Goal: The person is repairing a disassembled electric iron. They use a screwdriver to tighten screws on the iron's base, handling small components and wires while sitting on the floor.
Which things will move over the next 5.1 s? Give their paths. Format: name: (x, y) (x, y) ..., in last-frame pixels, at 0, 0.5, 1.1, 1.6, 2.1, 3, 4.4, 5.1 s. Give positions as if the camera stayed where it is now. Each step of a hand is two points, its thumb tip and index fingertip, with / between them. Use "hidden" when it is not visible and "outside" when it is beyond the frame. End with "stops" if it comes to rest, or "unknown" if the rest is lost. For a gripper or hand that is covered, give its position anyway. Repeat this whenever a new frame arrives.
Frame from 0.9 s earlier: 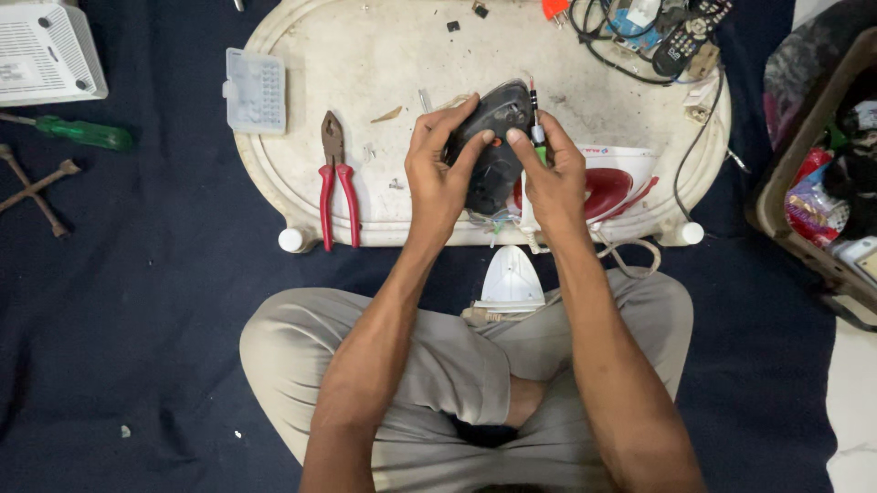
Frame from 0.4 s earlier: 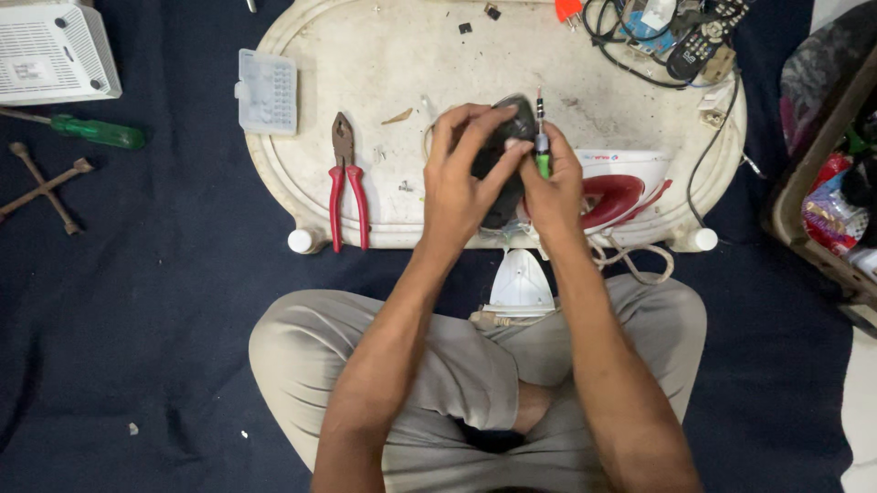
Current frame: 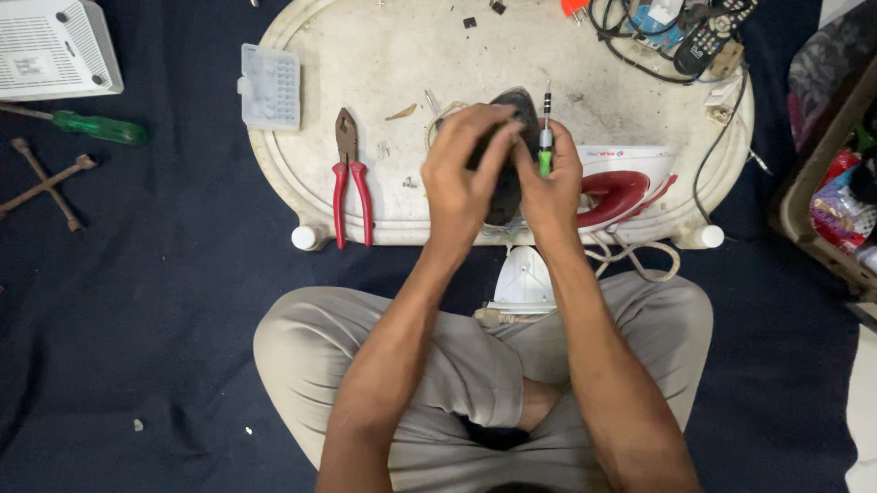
dark gray iron base: (508, 156) (504, 154) (500, 154) (494, 155) (493, 154) (492, 148) (538, 147) (522, 153)
green-handled precision screwdriver: (545, 137) (548, 129) (544, 122) (542, 120) (542, 122) (542, 117) (609, 100) (583, 103)
left hand: (504, 135)/(498, 117) (487, 126)/(478, 111) (483, 123)/(477, 108) (478, 126)/(471, 113) (475, 130)/(469, 121) (474, 117)/(466, 110) (501, 114)/(489, 94) (454, 101)/(464, 83)
right hand: (516, 140)/(528, 122) (512, 126)/(525, 114) (507, 122)/(518, 103) (512, 132)/(517, 114) (512, 135)/(519, 111) (512, 120)/(512, 105) (564, 107)/(568, 90) (551, 104)/(549, 105)

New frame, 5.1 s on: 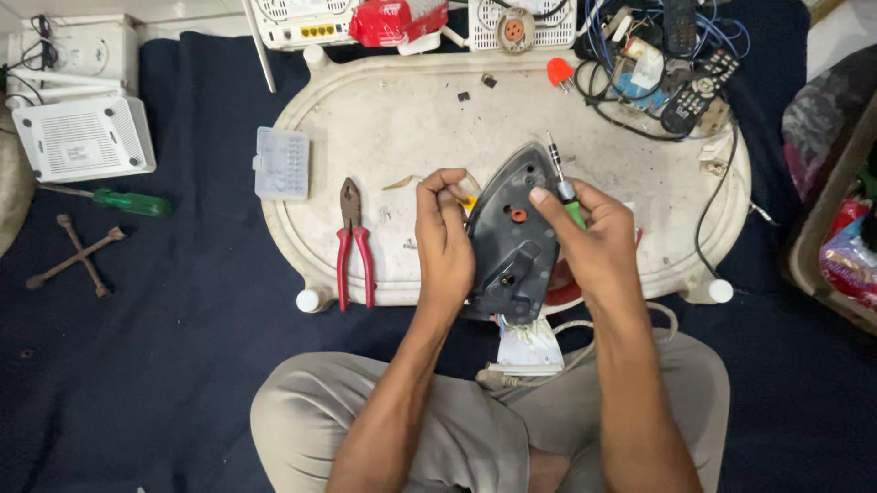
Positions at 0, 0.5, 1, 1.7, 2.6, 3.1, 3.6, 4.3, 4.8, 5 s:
dark gray iron base: (515, 233) (521, 227) (523, 224) (520, 233) (535, 260) (541, 263) (545, 260) (542, 253) (543, 239) (545, 227)
green-handled precision screwdriver: (566, 190) (575, 182) (579, 179) (569, 186) (582, 218) (595, 223) (596, 218) (601, 217) (602, 206) (608, 196)
left hand: (452, 190)/(461, 175) (504, 208)/(498, 183) (506, 205)/(496, 188) (507, 207)/(497, 193) (519, 236)/(502, 227) (525, 236)/(516, 226) (527, 230)/(519, 230) (533, 229)/(520, 215) (535, 261)/(504, 201) (536, 302)/(495, 209)
right hand: (537, 192)/(536, 191) (547, 190)/(542, 188) (547, 183)/(542, 174) (538, 186)/(538, 183) (548, 218)/(551, 205) (543, 244)/(556, 210) (551, 234)/(559, 209) (567, 222)/(567, 202) (575, 205)/(576, 194) (581, 194)/(581, 188)

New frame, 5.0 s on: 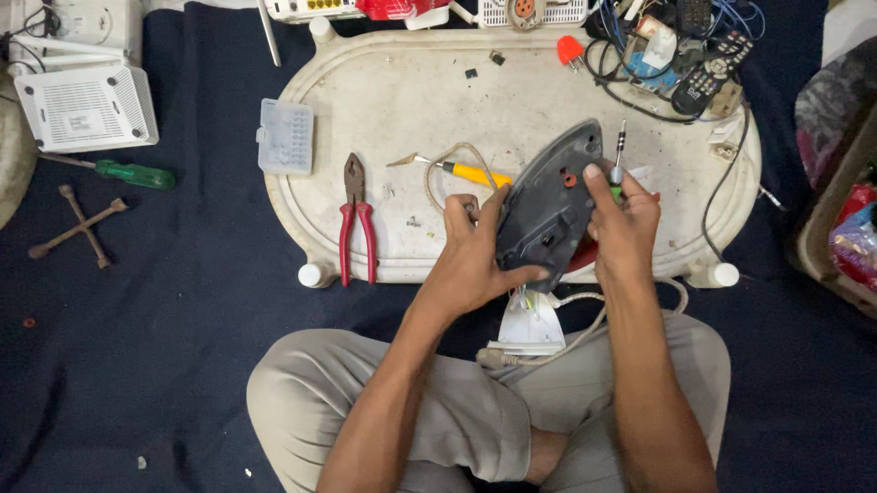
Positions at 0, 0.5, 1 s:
dark gray iron base: (552, 204) (540, 189) (529, 191)
green-handled precision screwdriver: (617, 174) (604, 169) (577, 184)
left hand: (541, 280)/(502, 185) (549, 252)/(482, 186) (557, 251)/(479, 188)
right hand: (590, 171)/(589, 166) (584, 169)/(582, 158) (560, 187)/(557, 179)

